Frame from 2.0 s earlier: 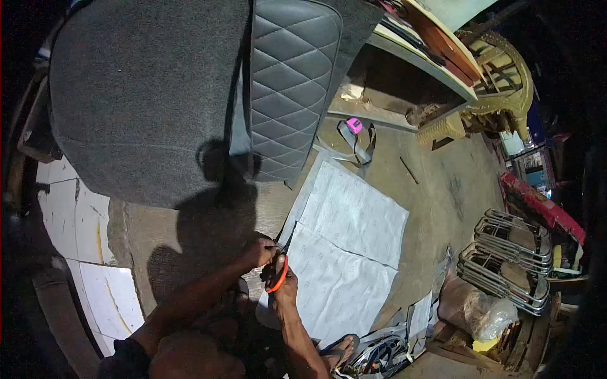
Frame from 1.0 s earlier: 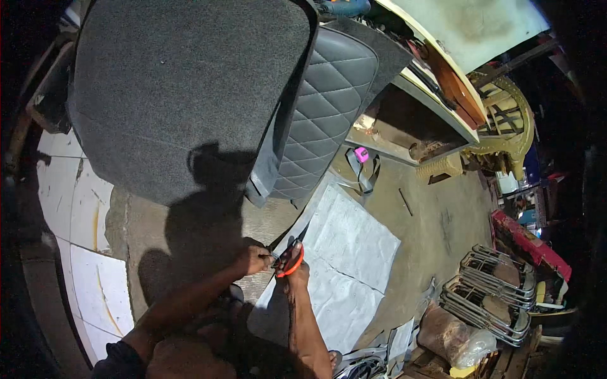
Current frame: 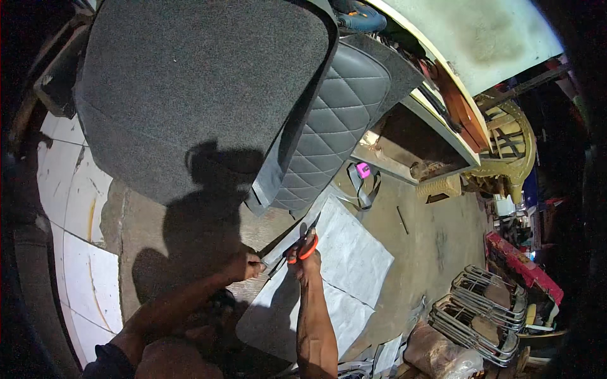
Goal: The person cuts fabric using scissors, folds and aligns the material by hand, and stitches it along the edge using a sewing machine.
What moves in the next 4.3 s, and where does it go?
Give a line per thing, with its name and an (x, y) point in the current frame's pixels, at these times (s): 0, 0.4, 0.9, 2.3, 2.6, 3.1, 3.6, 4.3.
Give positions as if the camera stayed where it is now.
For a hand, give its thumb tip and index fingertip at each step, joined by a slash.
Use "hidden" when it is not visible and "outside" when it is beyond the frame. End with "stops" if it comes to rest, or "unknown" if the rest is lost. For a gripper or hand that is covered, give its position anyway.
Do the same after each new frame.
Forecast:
orange-handled scissors: (307, 238) (312, 233) (319, 221) (353, 335) (360, 333) stops
large gray vinyl sheet with white backing: (328, 280) (328, 280) (328, 280) (328, 280) (333, 285) (333, 284) (371, 291) (440, 295)
long narrow gray vinyl strip: (298, 232) (298, 229) (300, 226) (338, 258) stops
left hand: (266, 266)/(259, 271) (263, 268)/(255, 270) (258, 267)/(253, 264) (279, 260)/(276, 254) (306, 224)/(301, 225) (327, 213)/(331, 204) (371, 220)/(377, 209) (359, 272)/(368, 272)
right hand: (315, 231)/(299, 246) (319, 224)/(305, 238) (324, 212)/(311, 226) (364, 317)/(368, 321) (380, 275)/(383, 273) (367, 252)/(374, 243) (412, 272)/(416, 268) (395, 335)/(401, 328)

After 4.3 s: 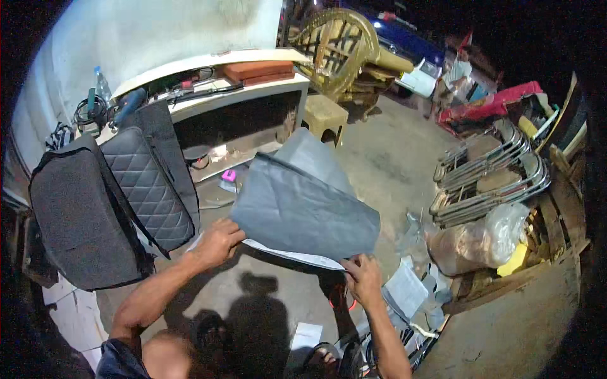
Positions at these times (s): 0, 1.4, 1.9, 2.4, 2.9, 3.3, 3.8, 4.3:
large gray vinyl sheet with white backing: (303, 204) (286, 223) (283, 240) (276, 261) (274, 265) (280, 269) (277, 267) (282, 264)
left hand: (235, 244)/(240, 239) (224, 193)/(224, 193) (182, 240)/(191, 249) (198, 289)/(195, 302) (225, 290)/(228, 283) (240, 296)/(244, 285) (234, 297)/(237, 288) (235, 280)/(235, 279)
right hand: (347, 272)/(343, 262) (377, 241)/(378, 243) (390, 307)/(377, 304) (328, 352)/(328, 357) (340, 314)/(332, 322) (324, 366)/(332, 372) (316, 329)/(323, 322) (326, 315)/(331, 314)

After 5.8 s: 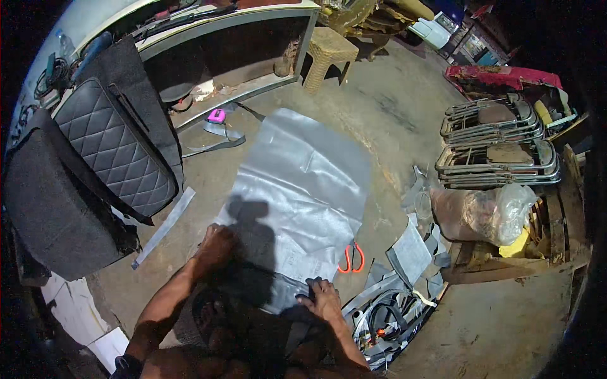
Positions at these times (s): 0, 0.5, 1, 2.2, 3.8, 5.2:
large gray vinyl sheet with white backing: (289, 216) (290, 214) (293, 194) (285, 195) (293, 195) (290, 200)
left hand: (230, 248)/(234, 242) (211, 248)/(215, 242) (244, 161)/(241, 157) (219, 223)/(214, 222) (221, 220)/(219, 223) (218, 223)/(215, 219)
right hand: (304, 296)/(313, 280) (322, 287)/(328, 278) (347, 198)/(349, 197) (318, 273)/(326, 260) (322, 275)/(326, 260) (354, 273)/(359, 270)

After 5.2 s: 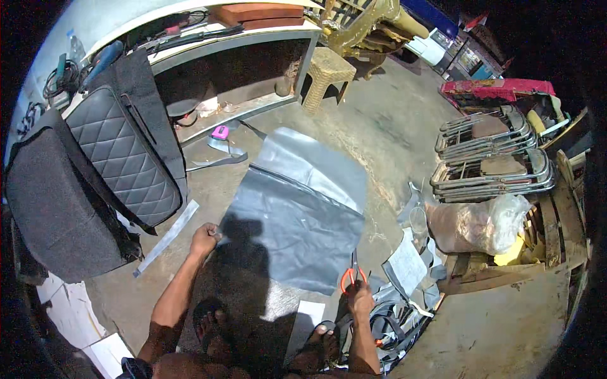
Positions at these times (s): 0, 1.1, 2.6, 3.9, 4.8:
large gray vinyl sheet with white backing: (294, 216) (297, 212) (250, 269) stops
left hand: (224, 235)/(220, 232) (221, 241)/(224, 240) (292, 215)/(300, 205) (285, 244)/(295, 234) (293, 242)/(296, 235)
right hand: (354, 288)/(359, 284) (295, 285)/(298, 273) (323, 290)/(333, 278) (304, 301)/(305, 291) (304, 282)/(313, 272)

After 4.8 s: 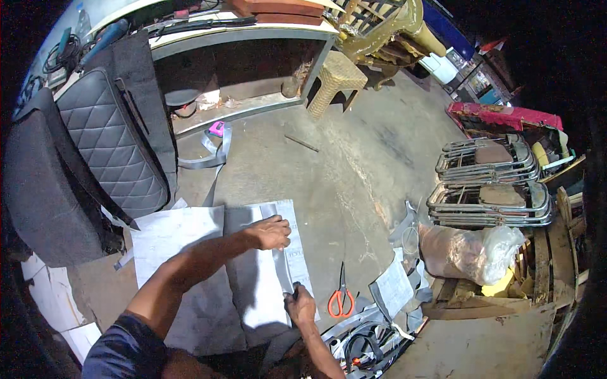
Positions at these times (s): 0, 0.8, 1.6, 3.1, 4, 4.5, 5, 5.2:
left hand: (278, 252)/(281, 245) (293, 229)/(296, 226) (296, 223)/(295, 222) (286, 219)/(291, 213) (280, 210)/(290, 199) (282, 212)/(284, 202) stops
right hand: (285, 294)/(295, 284) (307, 290)/(313, 283) (306, 290)/(313, 281) (307, 290)/(314, 281) (301, 292)/(314, 279) (309, 289)/(315, 283) stops

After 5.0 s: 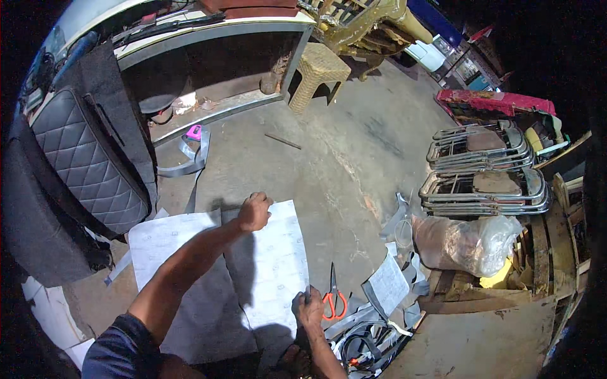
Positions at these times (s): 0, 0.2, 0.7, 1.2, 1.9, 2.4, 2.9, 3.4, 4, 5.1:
large gray vinyl sheet with white backing: (230, 282) (231, 282) (228, 280) (240, 236) (242, 246) (243, 241) (247, 241) (253, 258) (267, 243) (278, 243)
left hand: (267, 215)/(270, 203) (268, 215)/(269, 204) (210, 227)/(206, 211) (191, 189)/(188, 179) (201, 292)/(194, 271) (179, 266)/(176, 264) (177, 264)/(170, 263) (272, 266)/(268, 259) (277, 275)/(279, 256) (304, 265)/(311, 247)
right hand: (303, 295)/(307, 287) (301, 295)/(306, 287) (298, 295)/(306, 292) (306, 276)/(312, 270) (306, 297)/(310, 289) (243, 309)/(246, 292) (244, 310)/(246, 289) (255, 291)/(263, 274) (324, 296)/(326, 297) (347, 302)/(347, 301)

